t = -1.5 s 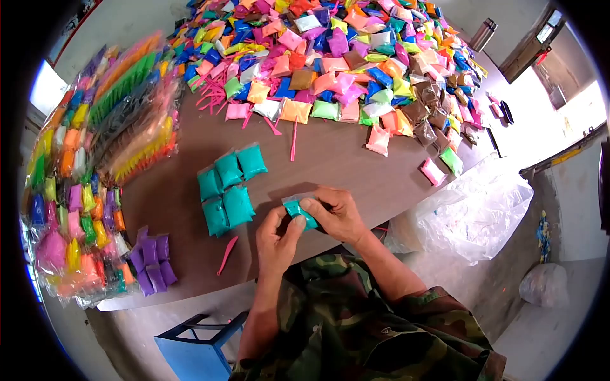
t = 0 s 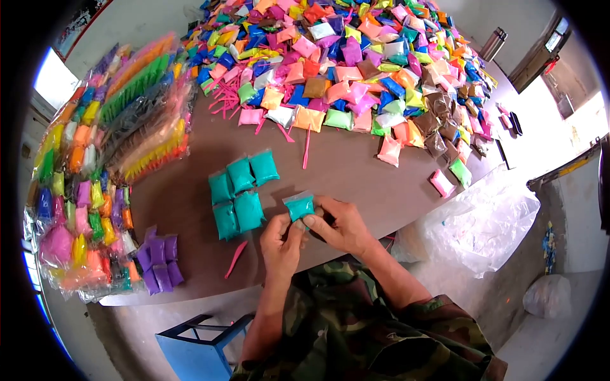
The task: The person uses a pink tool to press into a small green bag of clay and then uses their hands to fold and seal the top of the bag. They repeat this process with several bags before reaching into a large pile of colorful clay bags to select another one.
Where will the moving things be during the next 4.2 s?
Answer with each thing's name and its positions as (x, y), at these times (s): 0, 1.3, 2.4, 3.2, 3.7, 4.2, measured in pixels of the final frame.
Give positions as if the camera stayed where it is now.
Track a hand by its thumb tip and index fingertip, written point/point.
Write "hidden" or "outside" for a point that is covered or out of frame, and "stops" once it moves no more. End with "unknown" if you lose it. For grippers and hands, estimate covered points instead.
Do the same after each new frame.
small teal clay bag: (299, 207) (310, 222) (307, 220) (308, 224) (310, 218) (324, 222)
left hand: (303, 221)/(301, 217) (304, 220)/(304, 215) (299, 220)/(296, 211) (294, 217)/(295, 213) (301, 216)/(299, 214) (315, 221)/(311, 216)
right hand: (307, 218)/(310, 207) (311, 215)/(312, 212) (311, 224)/(307, 210) (308, 227)/(308, 218) (313, 221)/(310, 215) (326, 228)/(326, 229)

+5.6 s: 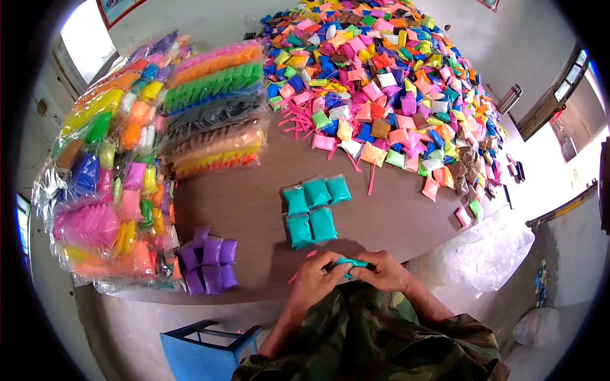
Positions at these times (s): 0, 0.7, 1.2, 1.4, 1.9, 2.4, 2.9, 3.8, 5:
small teal clay bag: (350, 266) (376, 254) (378, 251) (375, 255) (371, 264) (373, 260) (375, 249) (368, 248) (378, 240)
left hand: (348, 265)/(344, 261) (371, 255)/(368, 253) (375, 253)/(370, 250) (371, 256)/(365, 252) (368, 261)/(364, 259) (376, 261)/(370, 259) (375, 255)/(370, 253) stops
right hand: (352, 273)/(350, 268) (379, 259)/(373, 259) (383, 256)/(377, 256) (378, 260)/(373, 257) (375, 267)/(371, 264) (379, 264)/(376, 263) (383, 254)/(376, 251) (380, 251)/(375, 245) (381, 243)/(379, 240)

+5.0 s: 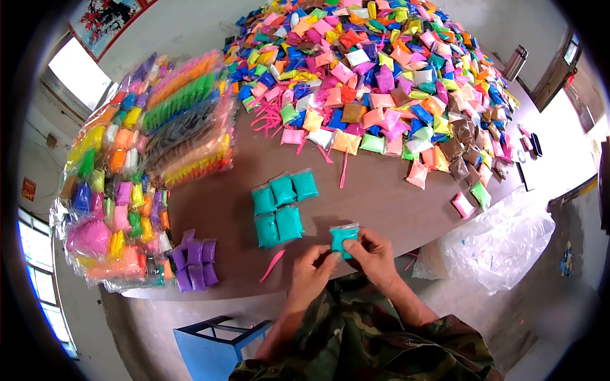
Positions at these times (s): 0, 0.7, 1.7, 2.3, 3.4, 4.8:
small teal clay bag: (344, 239) (358, 219) (357, 215) (357, 218) (357, 213) (359, 213)
right hand: (345, 243)/(346, 239) (353, 246)/(363, 216) (350, 253)/(361, 220) (351, 254)/(363, 221) (350, 252)/(361, 217) (358, 236)/(367, 210)

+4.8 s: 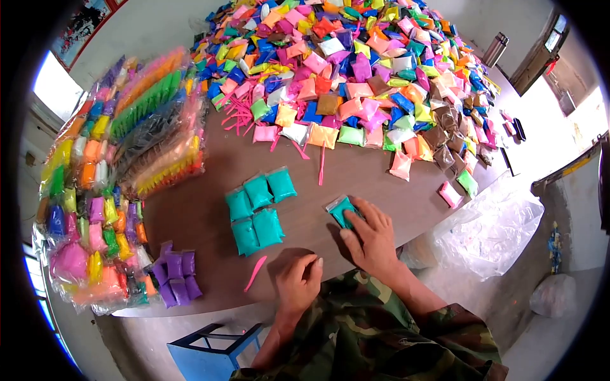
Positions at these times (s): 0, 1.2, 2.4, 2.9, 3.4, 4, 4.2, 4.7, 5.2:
small teal clay bag: (342, 211) (327, 253) (324, 283) (315, 260) (302, 233) (330, 221) (328, 219) (347, 225) (335, 249)
left hand: (319, 259)/(314, 256) (318, 250)/(316, 249) (327, 289)/(321, 281) (321, 271)/(315, 259) (302, 248)/(296, 243) (327, 238)/(320, 234) (325, 232)/(320, 227) (341, 233)/(337, 229) (333, 255)/(328, 253)
right hand: (343, 236)/(351, 208) (328, 262)/(326, 247) (335, 294)/(329, 284) (326, 267)/(318, 259) (308, 235)/(304, 233) (330, 223)/(325, 218) (330, 216)/(324, 213) (351, 219)/(344, 220) (343, 242)/(338, 250)

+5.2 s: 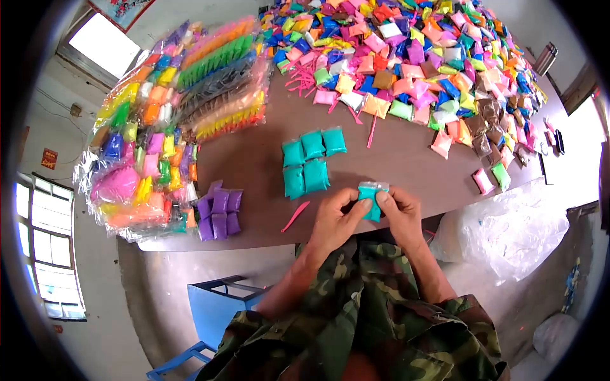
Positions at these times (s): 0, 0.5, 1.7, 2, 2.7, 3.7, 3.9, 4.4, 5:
small teal clay bag: (372, 198) (370, 206) (361, 201) (359, 206) (364, 199) (365, 200) (360, 203) stops
left hand: (369, 202)/(365, 200) (368, 213)/(366, 208) (354, 204)/(354, 204) (353, 203)/(353, 207) (359, 203)/(354, 209) (362, 208)/(358, 206) stops
right hand: (379, 193)/(374, 201) (378, 201)/(371, 201) (363, 201)/(363, 204) (362, 205)/(364, 207) (370, 195)/(369, 205) (368, 196)/(369, 205) (367, 200)/(370, 208) (364, 204)/(369, 208) (363, 204)/(367, 206)

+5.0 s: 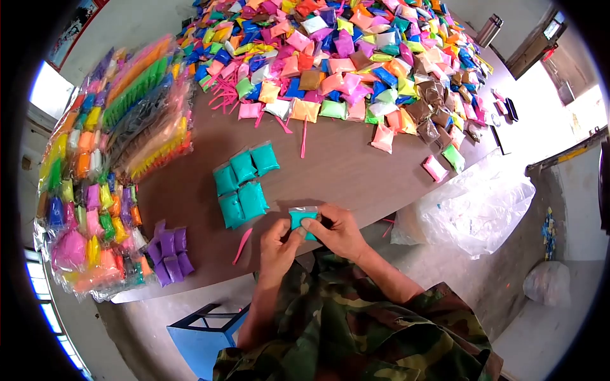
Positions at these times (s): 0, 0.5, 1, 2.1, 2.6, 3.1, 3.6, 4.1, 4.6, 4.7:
left hand: (304, 228)/(301, 226) (301, 229)/(300, 225) (298, 227)/(299, 226) (302, 228)/(299, 224) (301, 229)/(299, 227) (301, 229)/(300, 226) (301, 228)/(298, 227) (301, 228)/(298, 226) (256, 246)/(246, 235) (235, 247)/(225, 238)
right hand: (307, 222)/(312, 222) (307, 221)/(310, 220) (306, 222)/(308, 220) (307, 221)/(308, 218) (304, 221)/(304, 220) (307, 219)/(309, 218) (308, 220)/(313, 222) (309, 219)/(307, 217) (316, 203)/(316, 189) (320, 204)/(318, 189)

